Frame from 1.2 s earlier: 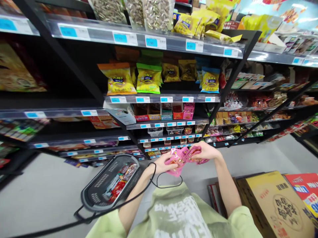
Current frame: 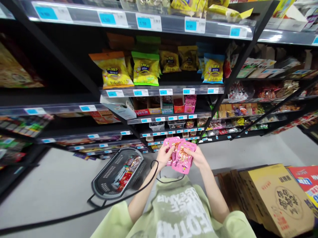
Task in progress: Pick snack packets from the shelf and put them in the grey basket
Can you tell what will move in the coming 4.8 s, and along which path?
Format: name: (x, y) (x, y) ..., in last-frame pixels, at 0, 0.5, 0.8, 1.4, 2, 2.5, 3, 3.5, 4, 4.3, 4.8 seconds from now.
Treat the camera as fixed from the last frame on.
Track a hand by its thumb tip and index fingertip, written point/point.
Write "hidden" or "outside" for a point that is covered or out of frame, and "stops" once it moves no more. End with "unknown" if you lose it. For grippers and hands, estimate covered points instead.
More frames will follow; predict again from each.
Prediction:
bunch of pink snack packets: (179, 155) (174, 158) (178, 155) (184, 172) (182, 179) (181, 176) (175, 169) (187, 175) (182, 175) (175, 173) (179, 177)
left hand: (174, 146)/(172, 152) (165, 140)/(166, 145) (169, 145)/(170, 150) (183, 177)/(181, 174) (177, 174)/(177, 174) (177, 169)/(175, 176) (169, 162)/(168, 169) (179, 186)/(181, 168) (178, 174)/(179, 164) (173, 168)/(170, 164) (176, 170)/(172, 164)
right hand: (184, 150)/(183, 145) (182, 160)/(182, 155) (185, 154)/(186, 151) (184, 169)/(183, 166) (188, 171)/(187, 170) (191, 166)/(190, 167) (185, 171)/(184, 171) (192, 169)/(190, 164) (175, 168)/(175, 164) (189, 155)/(188, 159) (200, 197)/(194, 177)

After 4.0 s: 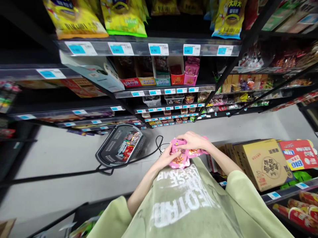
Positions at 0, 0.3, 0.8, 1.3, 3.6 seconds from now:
bunch of pink snack packets: (184, 153) (176, 150) (181, 154) (182, 151) (188, 112)
left hand: (180, 152)/(180, 142) (174, 146)/(171, 142) (177, 147)/(173, 141) (176, 146)/(176, 141) (186, 90)/(195, 96)
right hand: (177, 147)/(176, 143) (191, 133)/(189, 137) (202, 172)/(196, 154) (193, 146)/(192, 138) (190, 112)/(188, 111)

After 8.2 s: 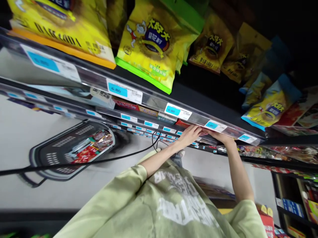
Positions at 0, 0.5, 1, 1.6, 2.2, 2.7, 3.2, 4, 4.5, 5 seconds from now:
left hand: (200, 133)/(200, 130) (200, 132)/(200, 127) (201, 130)/(203, 128) (200, 131)/(205, 129) (210, 130)/(209, 124) (198, 140)/(199, 127) (110, 181)/(118, 174) (42, 168)/(47, 159) (73, 165)/(75, 161) (79, 166)/(82, 162)
right hand: (209, 128)/(206, 126) (206, 132)/(208, 125) (203, 131)/(203, 126) (203, 130)/(201, 126) unknown

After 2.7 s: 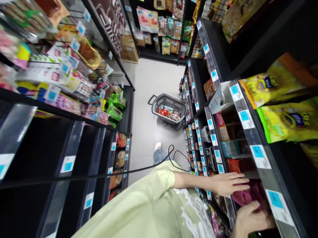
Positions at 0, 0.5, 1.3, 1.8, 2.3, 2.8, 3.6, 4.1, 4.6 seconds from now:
brown and green snack packet: hidden hidden hidden hidden hidden hidden (172, 116) (171, 114) (161, 105)
left hand: (235, 192)/(248, 186) (176, 136)/(180, 138) (167, 105)/(171, 104) (163, 113)/(165, 113) (162, 115)/(164, 115) (159, 110)/(159, 108) (158, 111)/(158, 111) (158, 109)/(159, 110) (161, 109)/(161, 109)
right hand: (253, 202)/(263, 194) (189, 129)/(191, 128) (174, 108)/(173, 110) (172, 117)/(171, 117) unknown

